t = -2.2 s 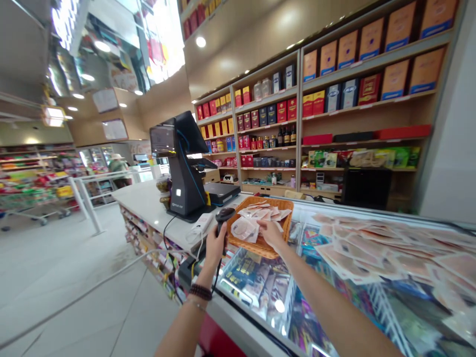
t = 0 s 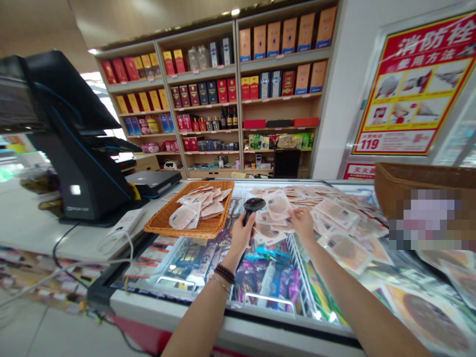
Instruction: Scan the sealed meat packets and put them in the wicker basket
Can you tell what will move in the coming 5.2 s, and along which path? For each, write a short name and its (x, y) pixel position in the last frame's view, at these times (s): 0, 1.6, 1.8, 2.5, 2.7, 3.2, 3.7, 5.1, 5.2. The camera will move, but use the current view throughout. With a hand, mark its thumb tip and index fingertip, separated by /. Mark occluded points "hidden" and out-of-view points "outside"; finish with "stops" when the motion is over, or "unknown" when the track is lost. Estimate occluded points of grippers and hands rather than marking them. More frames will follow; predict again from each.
black handheld barcode scanner: (253, 206) (145, 206) (139, 213) (234, 197) (253, 203) (255, 210) (260, 211) (193, 188) (168, 188)
sealed meat packet: (279, 205) hidden (182, 216) (181, 218) (181, 218) (181, 218) (181, 218) hidden hidden
sealed meat packet: hidden hidden hidden (266, 226) (270, 225) (276, 217) (290, 206) hidden hidden
left hand: (257, 212)/(253, 222) (150, 209)/(153, 224) (144, 217)/(147, 230) (238, 202)/(233, 214) (258, 206)/(253, 218) (258, 213)/(254, 225) (260, 217)/(258, 228) (195, 191)/(197, 204) (171, 192)/(175, 207)

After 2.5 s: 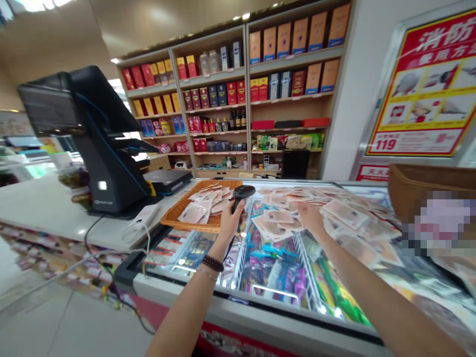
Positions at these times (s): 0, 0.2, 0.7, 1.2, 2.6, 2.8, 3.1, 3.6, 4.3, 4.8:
black handheld barcode scanner: (242, 194) (260, 201) (262, 207) (267, 208) (205, 185) (183, 184) (158, 194) (170, 197) (258, 195) (265, 206)
sealed meat packet: (273, 222) (276, 221) (282, 214) (296, 204) hidden hidden (197, 195) (192, 211) stops
sealed meat packet: hidden hidden hidden (289, 222) hidden hidden hidden hidden (291, 221) (291, 211)
left hand: (246, 199)/(241, 210) (266, 203)/(260, 215) (265, 210)/(261, 222) (267, 213)/(265, 225) (207, 187)/(208, 200) (186, 187)/(188, 202) (162, 197)/(164, 211) (172, 200)/(174, 213) (263, 197)/(259, 210) (267, 208)/(264, 221)
right hand: (295, 205)/(292, 208) (282, 219)/(291, 219) (284, 218)/(292, 223) (298, 209)/(303, 215) unknown

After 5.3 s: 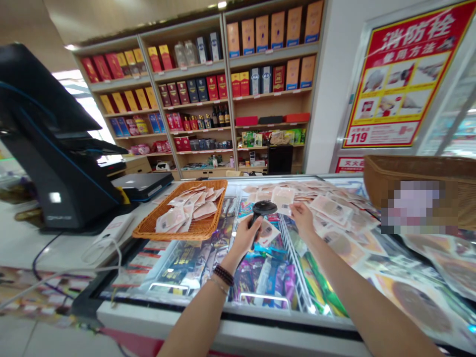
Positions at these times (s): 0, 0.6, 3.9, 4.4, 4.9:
black handheld barcode scanner: (263, 209) (264, 210) (261, 212) (260, 212) (236, 197)
sealed meat packet: (283, 199) (284, 199) (165, 216) stops
sealed meat packet: (267, 233) (267, 233) hidden hidden (267, 202)
left hand: (266, 215)/(259, 226) (264, 217)/(259, 227) (262, 217)/(257, 228) (262, 218)/(256, 230) (237, 203)/(235, 214)

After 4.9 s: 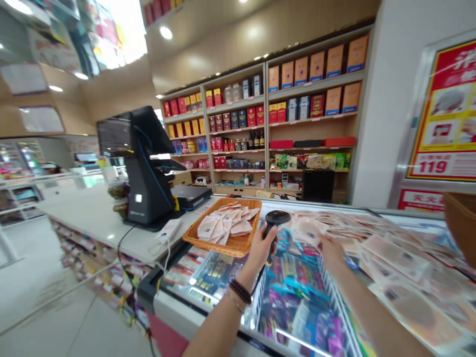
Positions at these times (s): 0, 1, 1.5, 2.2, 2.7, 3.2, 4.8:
black handheld barcode scanner: (276, 219) (186, 217) (241, 215) (286, 228) (294, 233) (296, 235) (181, 213)
sealed meat packet: (307, 230) (209, 228) (210, 227) (210, 227) (210, 227) (210, 227) hidden
sealed meat packet: hidden hidden hidden (308, 231) (315, 226) (311, 225) (212, 226)
left hand: (278, 225)/(273, 236) (187, 220)/(189, 232) (244, 219)/(241, 230) (292, 232)/(286, 245) (297, 238)/(290, 251) (297, 240)/(290, 254) (186, 216)/(184, 230)
right hand: (313, 229)/(321, 235) (216, 225)/(216, 223) (293, 218)/(288, 217) (311, 232)/(312, 236) (319, 227)/(322, 233) (317, 226)/(322, 232) (223, 224)/(223, 220)

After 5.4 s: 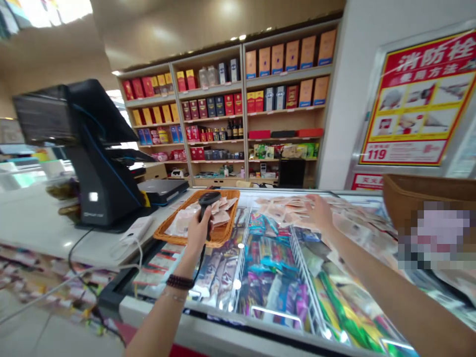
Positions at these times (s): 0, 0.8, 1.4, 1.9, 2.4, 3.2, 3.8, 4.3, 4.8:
black handheld barcode scanner: (207, 201) (262, 215) (255, 216) (263, 217) (266, 219) (237, 202) (162, 209) (192, 211) (255, 205)
sealed meat packet: hidden (315, 217) (278, 220) (282, 208) (278, 210) (272, 204) (188, 220) (178, 223) (178, 223)
left hand: (212, 205)/(209, 216) (266, 218)/(261, 230) (260, 219)/(256, 230) (266, 223)/(261, 233) (265, 225)/(263, 236) (241, 207)/(238, 217) (164, 213)/(165, 227) (196, 216)/(194, 228) (261, 209)/(256, 220)
right hand: (306, 201)/(304, 197) (319, 219)/(323, 214) (279, 216)/(283, 217) (290, 212)/(291, 214) (287, 215)/(287, 214) (275, 206)/(281, 206) (194, 220)/(195, 219) (247, 211)/(240, 209) (301, 227)/(308, 223)

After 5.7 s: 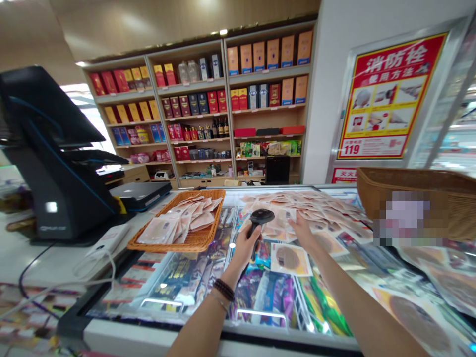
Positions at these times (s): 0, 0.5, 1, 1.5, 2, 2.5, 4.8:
black handheld barcode scanner: (260, 218) (267, 222) (268, 222) (257, 216) (179, 200) (130, 219) (257, 218)
sealed meat packet: (283, 219) (281, 219) (280, 219) (281, 217) (228, 198) (159, 230) (160, 230)
sealed meat packet: (290, 259) (290, 259) (290, 259) (290, 259) (290, 259) (290, 259) (283, 220)
left hand: (264, 225)/(260, 234) (267, 230)/(263, 240) (266, 231)/(263, 240) (257, 223)/(256, 232) (182, 205)/(184, 219) (132, 224)/(137, 237) (258, 222)/(256, 235)
right hand: (284, 217)/(287, 212) (285, 211)/(286, 214) (284, 213)/(284, 216) (286, 214)/(288, 213) (234, 199)/(237, 194) (175, 224)/(173, 226) (286, 217)/(290, 218)

